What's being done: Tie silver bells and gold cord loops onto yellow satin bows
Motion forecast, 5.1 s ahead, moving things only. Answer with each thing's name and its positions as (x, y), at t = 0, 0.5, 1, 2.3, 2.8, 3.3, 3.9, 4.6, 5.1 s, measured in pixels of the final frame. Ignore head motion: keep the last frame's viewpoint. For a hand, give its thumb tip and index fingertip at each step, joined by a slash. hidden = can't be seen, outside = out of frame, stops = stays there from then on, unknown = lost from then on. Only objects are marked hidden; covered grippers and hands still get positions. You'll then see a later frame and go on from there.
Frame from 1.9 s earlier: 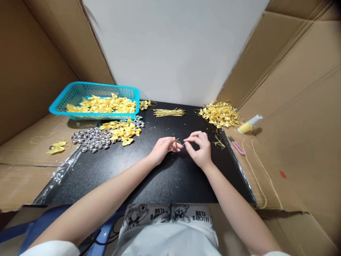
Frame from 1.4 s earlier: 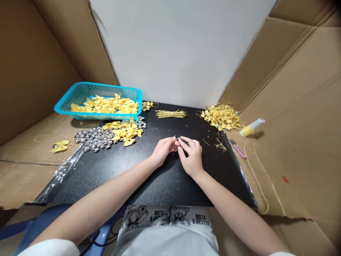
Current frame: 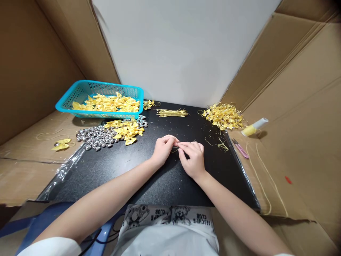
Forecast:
gold cord: (176, 146) (177, 146) (179, 145) (177, 147) (177, 148) (177, 148) (181, 148) (184, 144) (186, 143)
left hand: (175, 140)/(176, 147) (175, 140)/(177, 147) (177, 142)/(178, 151) (177, 141)/(180, 147) (178, 143)/(179, 150) (178, 143)/(179, 151) (182, 140)/(182, 148) (182, 142)/(180, 152) (184, 145)/(185, 151)
right hand: (180, 148)/(175, 146) (181, 146)/(178, 145) (181, 146)/(178, 147) (180, 145)/(180, 145) (181, 144)/(180, 146) (182, 145)/(181, 147) (186, 141)/(186, 140) (192, 136)/(192, 137) (192, 136)/(192, 137)

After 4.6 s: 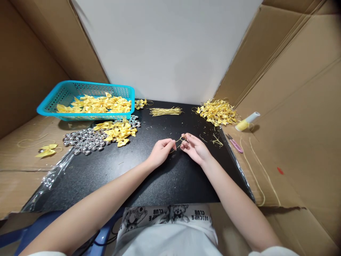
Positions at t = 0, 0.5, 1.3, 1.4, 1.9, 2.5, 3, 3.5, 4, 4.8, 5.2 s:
left hand: (176, 141)/(175, 151) (178, 144)/(179, 149) (181, 145)/(179, 146) (181, 144)/(178, 147) (179, 141)/(181, 145) (181, 145)/(181, 151) (180, 148)/(181, 154) (177, 149)/(180, 155) (183, 144)/(181, 150) (181, 145)/(179, 151) (179, 148)/(179, 152)
right hand: (185, 135)/(186, 135) (185, 134)/(186, 135) (181, 139)/(181, 138) (181, 139)/(181, 139) (182, 138)/(182, 139) (185, 142)/(183, 140) (182, 145)/(181, 147) (184, 141)/(184, 144) (183, 141)/(181, 144) (184, 143)/(181, 142) (181, 146)/(180, 147)

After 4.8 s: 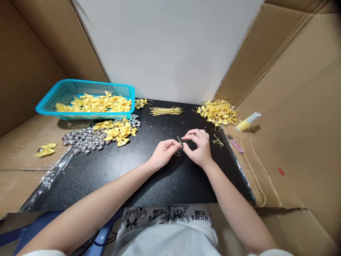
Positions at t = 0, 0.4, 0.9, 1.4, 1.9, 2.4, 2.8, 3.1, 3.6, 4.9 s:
gold cord: (180, 144) (179, 146) (180, 145) (182, 144) (180, 144) (178, 144) (180, 145) (176, 150) (177, 147) (183, 142)
right hand: (185, 143)/(182, 142) (182, 145)/(181, 146) (183, 145)/(183, 147) (188, 139)/(187, 143) (180, 147)/(179, 145) (183, 143)/(182, 147) (183, 144)/(182, 147) (183, 144)/(182, 147) (184, 143)/(184, 147) (229, 140)/(233, 140)

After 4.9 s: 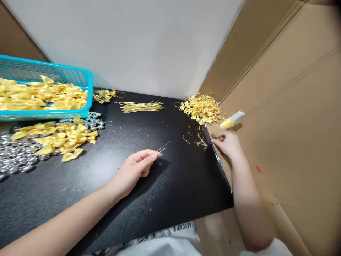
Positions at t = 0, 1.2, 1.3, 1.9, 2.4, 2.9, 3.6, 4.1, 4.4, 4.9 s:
gold cord: (161, 149) (163, 154) (162, 154) (163, 157) (164, 158) (161, 159) (165, 159) (143, 148) (142, 112) (130, 115)
pink thread snips: (216, 138) (173, 159) (172, 159) (177, 155) (214, 143) (173, 164) (212, 143) (214, 148) (226, 158) (226, 158)
gold cord offcut: (165, 145) (165, 145) (165, 145) (165, 145) (165, 145) (165, 145) (165, 145) (165, 145) (161, 151) hidden
left hand: (159, 154)/(159, 158) (161, 155)/(163, 162) (162, 156)/(163, 163) (163, 157)/(164, 164) (163, 157)/(165, 163) (163, 160)/(164, 167) (163, 158)/(165, 164) (153, 118)/(153, 123) (107, 18)/(107, 20) unknown
right hand: (213, 140)/(217, 141) (174, 162)/(171, 161) (173, 162)/(171, 161) (179, 156)/(176, 156) (211, 145)/(209, 143) (175, 166)/(168, 163) (212, 145)/(210, 144) (207, 149)/(208, 143) (154, 178)/(154, 157) (165, 151)/(155, 146)

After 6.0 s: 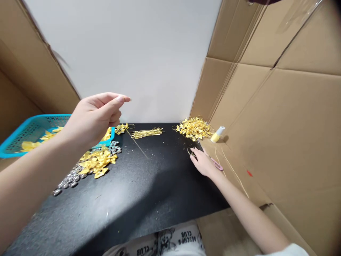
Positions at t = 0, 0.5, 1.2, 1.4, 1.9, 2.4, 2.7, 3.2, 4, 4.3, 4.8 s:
gold cord: (135, 142) (147, 152) (161, 161) (166, 169) (166, 176) (162, 180) (158, 182) (159, 181) (157, 179) (157, 179) (155, 179)
yellow satin bow: hidden hidden hidden hidden hidden (100, 173) (96, 177) (146, 157) (151, 161) (156, 162) (152, 162)
sewing needle: hidden hidden hidden hidden hidden hidden (162, 165) (160, 163) (158, 159) hidden hidden
left hand: (130, 98)/(130, 103) (133, 97)/(133, 101) (152, 168)/(154, 175) (155, 185)/(157, 192) (136, 190)/(140, 190) (100, 176)/(93, 182) (96, 180)/(91, 184) (148, 159)/(146, 158) (150, 162)/(147, 165) (155, 168)/(154, 168) (155, 167)/(154, 164)
right hand: (189, 154)/(188, 148) (172, 159)/(179, 149) (180, 135)/(180, 139) (187, 137)/(187, 140) (189, 141)/(195, 151) (167, 163)/(166, 170) (164, 171)/(174, 179) (157, 160)/(159, 170) (160, 164)/(165, 175) (160, 164)/(165, 176) (157, 165)/(155, 176)

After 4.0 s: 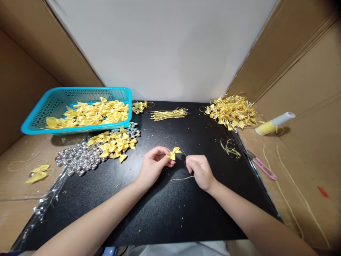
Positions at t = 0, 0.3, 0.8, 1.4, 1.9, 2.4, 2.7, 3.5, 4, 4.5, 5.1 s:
yellow satin bow: (175, 153) (181, 155) (177, 155) (178, 166) (178, 161) (178, 160) stops
sewing needle: (184, 152) hidden hidden hidden (182, 166) stops
left hand: (174, 155)/(169, 156) (180, 165)/(178, 163) (180, 162)/(178, 157) (178, 165)/(173, 175) (174, 162)/(172, 170) (173, 162)/(173, 168) stops
right hand: (187, 159)/(193, 174) (187, 160)/(193, 176) (183, 162)/(180, 175) (185, 163)/(189, 178) (185, 169)/(196, 181) stops

